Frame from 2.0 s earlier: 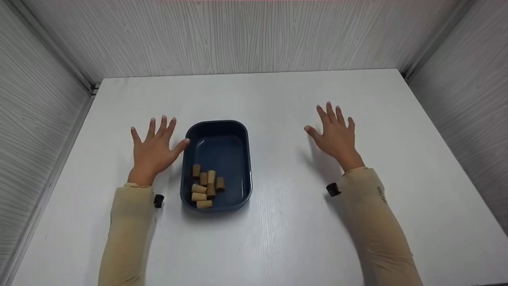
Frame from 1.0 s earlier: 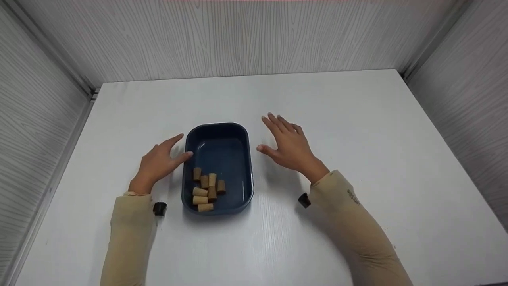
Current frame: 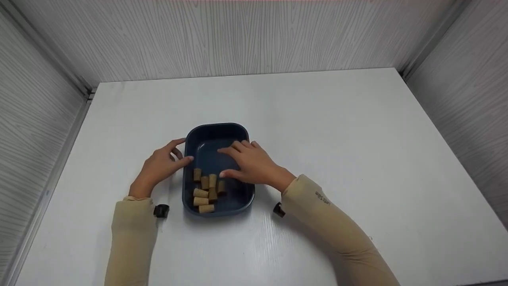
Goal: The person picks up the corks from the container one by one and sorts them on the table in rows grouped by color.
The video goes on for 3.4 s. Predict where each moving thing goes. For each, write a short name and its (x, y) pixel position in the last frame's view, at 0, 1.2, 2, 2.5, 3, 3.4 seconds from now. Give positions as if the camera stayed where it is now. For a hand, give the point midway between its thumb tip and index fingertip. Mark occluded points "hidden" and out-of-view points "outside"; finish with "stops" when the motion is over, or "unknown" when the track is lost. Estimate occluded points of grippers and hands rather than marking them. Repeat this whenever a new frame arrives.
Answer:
dark brown cork: (221, 188) (221, 187) (221, 187) (218, 181) (219, 168) (233, 151)
right hand: (216, 159) (219, 181) (219, 182) (215, 176) (217, 164) (231, 148)

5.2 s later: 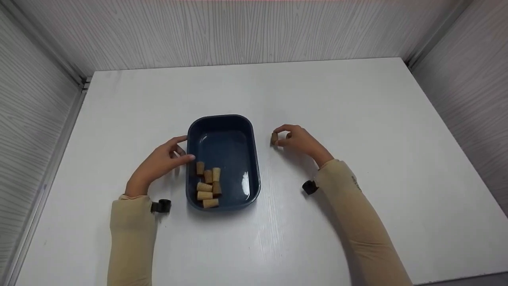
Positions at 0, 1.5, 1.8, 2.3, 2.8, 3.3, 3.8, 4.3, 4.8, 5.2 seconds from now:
right hand: (272, 134) (273, 128) (260, 130) (239, 137) (217, 153) (208, 165) (208, 180) (215, 186) stops

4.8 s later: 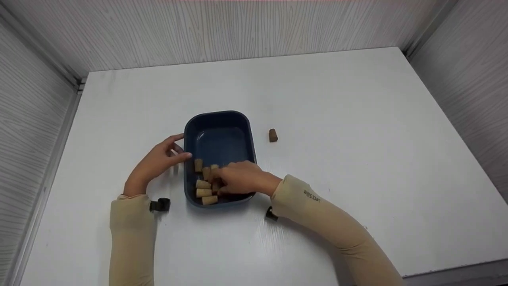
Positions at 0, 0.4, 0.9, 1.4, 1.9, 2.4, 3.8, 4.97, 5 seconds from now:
dark brown cork: (215, 185) (216, 185) (217, 185) (217, 185) (217, 185) (210, 182) (268, 129) (286, 127) (286, 127)
right hand: (213, 185) (215, 185) (214, 183) (216, 184) (216, 183) (207, 178) (267, 126) (284, 123) (284, 123)

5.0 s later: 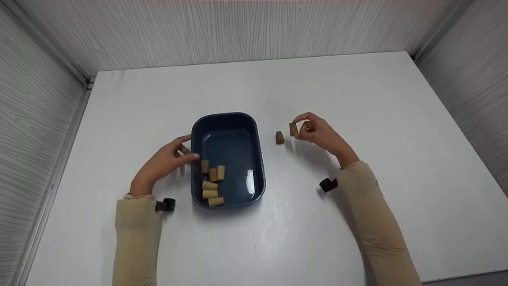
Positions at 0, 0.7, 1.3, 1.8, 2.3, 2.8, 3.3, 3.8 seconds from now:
right hand: (291, 126) (291, 130) (292, 131) (292, 131) (291, 124) (282, 117) (257, 127) (233, 136)

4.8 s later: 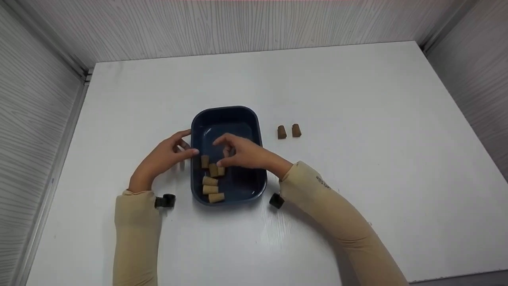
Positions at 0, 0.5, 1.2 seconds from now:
right hand: (213, 150) (214, 161) (218, 165)

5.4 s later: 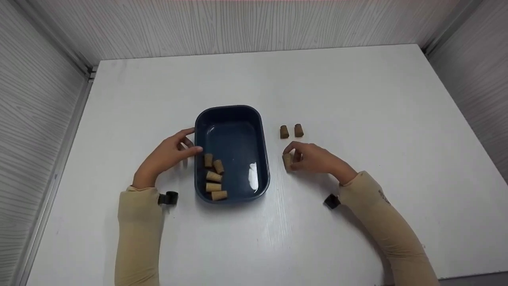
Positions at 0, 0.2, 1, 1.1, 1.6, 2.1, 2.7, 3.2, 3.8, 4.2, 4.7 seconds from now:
right hand: (285, 157) (285, 157) (288, 153) (290, 151) (287, 146) (256, 147) (223, 167) (216, 179) (217, 190) stops

